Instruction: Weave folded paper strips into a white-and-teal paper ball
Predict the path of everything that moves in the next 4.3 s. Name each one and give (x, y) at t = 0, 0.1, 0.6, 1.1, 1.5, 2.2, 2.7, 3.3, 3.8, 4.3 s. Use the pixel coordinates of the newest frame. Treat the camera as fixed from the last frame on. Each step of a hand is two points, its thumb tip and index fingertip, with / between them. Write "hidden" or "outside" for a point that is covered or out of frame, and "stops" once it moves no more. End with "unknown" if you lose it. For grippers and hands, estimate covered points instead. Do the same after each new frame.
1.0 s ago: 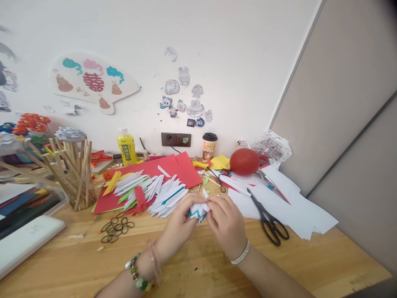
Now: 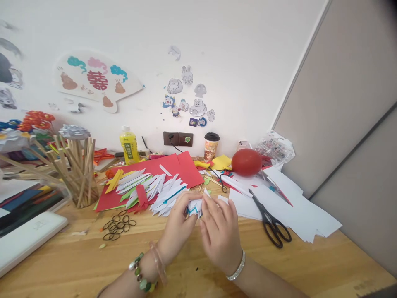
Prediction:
left hand: (191, 213)/(202, 199) (192, 210)/(198, 198) (199, 217)/(206, 202) (201, 215)/(206, 198) (201, 214)/(208, 203) (197, 214)/(210, 203) (192, 218)/(208, 205) (192, 218)/(207, 208) (194, 215)/(202, 209) (192, 215)/(203, 207)
right hand: (205, 220)/(199, 201) (202, 227)/(194, 208) (212, 203)/(206, 202) (210, 202)/(208, 202) (208, 205)/(210, 205) (208, 206)/(207, 207) (210, 210)/(204, 210) (212, 211)/(204, 207) (211, 214)/(206, 208) (208, 213)/(203, 216)

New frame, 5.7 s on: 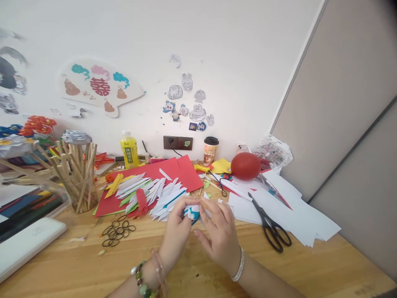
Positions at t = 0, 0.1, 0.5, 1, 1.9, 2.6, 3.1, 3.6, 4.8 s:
white-and-teal woven paper ball: (193, 214) (192, 213) (190, 212) (200, 215) (201, 217) (200, 219) (201, 219) (200, 218) (193, 209)
left hand: (190, 216)/(198, 205) (189, 216)/(198, 206) (190, 211)/(193, 202) (198, 219)/(206, 204) (194, 225)/(207, 206) (197, 222)/(205, 213) (196, 221)/(206, 211) (193, 221)/(204, 214) (189, 215)/(196, 202)
right hand: (199, 228)/(197, 206) (198, 228)/(197, 207) (201, 215)/(199, 207) (207, 208)/(205, 207) (208, 210)/(208, 212) (209, 213)/(206, 219) (211, 214)/(204, 213) (211, 210)/(212, 223) (208, 224)/(199, 209)

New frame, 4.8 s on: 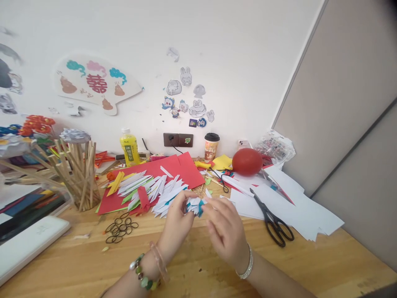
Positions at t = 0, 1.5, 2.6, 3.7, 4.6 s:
white-and-teal woven paper ball: (195, 206) (201, 213) (200, 214) (200, 216) (200, 212)
left hand: (190, 212)/(197, 199) (197, 217)/(211, 203) (195, 219)/(208, 207) (194, 221)/(209, 211) (197, 217)/(208, 204)
right hand: (210, 221)/(201, 206) (210, 204)/(210, 205) (209, 209)/(208, 208) (212, 211)/(204, 215) (211, 207)/(207, 205)

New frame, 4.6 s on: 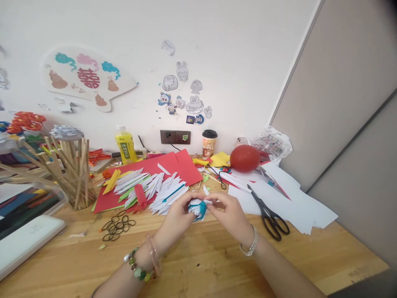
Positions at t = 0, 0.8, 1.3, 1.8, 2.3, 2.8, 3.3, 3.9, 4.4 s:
white-and-teal woven paper ball: (197, 209) (194, 207) (194, 206) (193, 208) (194, 207) (193, 212) (193, 206) (198, 200) (197, 208)
left hand: (194, 214)/(205, 200) (189, 214)/(203, 202) (190, 213)/(202, 200) (189, 215)/(201, 201) (190, 213)/(195, 206) (194, 211)/(195, 212) (187, 214)/(195, 197) (202, 208)/(204, 190) (205, 217)/(204, 190)
right hand: (208, 204)/(204, 201) (211, 216)/(198, 206) (210, 209)/(202, 202) (207, 218)/(200, 199) (208, 219)/(201, 197) (206, 224)/(199, 204) (197, 224)/(196, 200) (202, 205)/(198, 190) (203, 211)/(196, 195)

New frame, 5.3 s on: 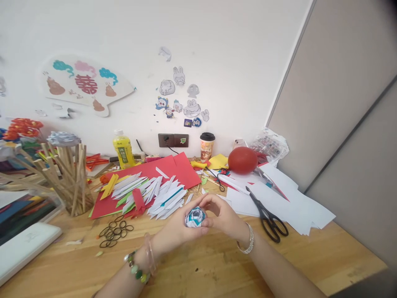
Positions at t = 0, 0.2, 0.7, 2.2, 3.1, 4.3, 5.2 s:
white-and-teal woven paper ball: (195, 218) (192, 214) (189, 214) (190, 206) (192, 205) (188, 208) (192, 213)
left hand: (207, 229)/(208, 196) (203, 220)/(206, 203) (200, 212)/(197, 215) (187, 195)/(196, 206) (197, 210)/(193, 201) (193, 210)/(192, 198) (199, 215)/(198, 202)
right hand: (204, 223)/(202, 208) (211, 199)/(205, 210) (206, 196)/(203, 205) (197, 205)/(195, 205) (196, 208)/(195, 200) (199, 212)/(191, 202) (195, 212)/(198, 205)

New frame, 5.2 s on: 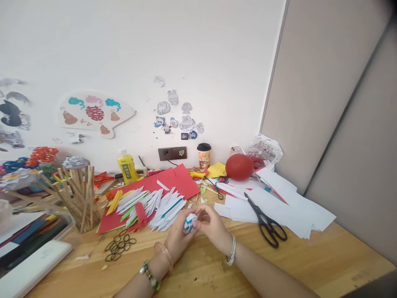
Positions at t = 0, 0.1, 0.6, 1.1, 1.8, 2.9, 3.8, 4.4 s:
left hand: (198, 224)/(197, 212) (198, 225)/(198, 212) (197, 226)/(197, 219) (194, 227)/(196, 228) (200, 234)/(197, 208) (198, 227)/(195, 206) (200, 223)/(198, 206) (199, 223)/(198, 207)
right hand: (193, 222)/(196, 215) (193, 222)/(196, 215) (198, 212)/(196, 213) (200, 208)/(199, 217) (209, 204)/(207, 206) (198, 216)/(199, 213) (198, 218)/(201, 217) (200, 214)/(200, 217)

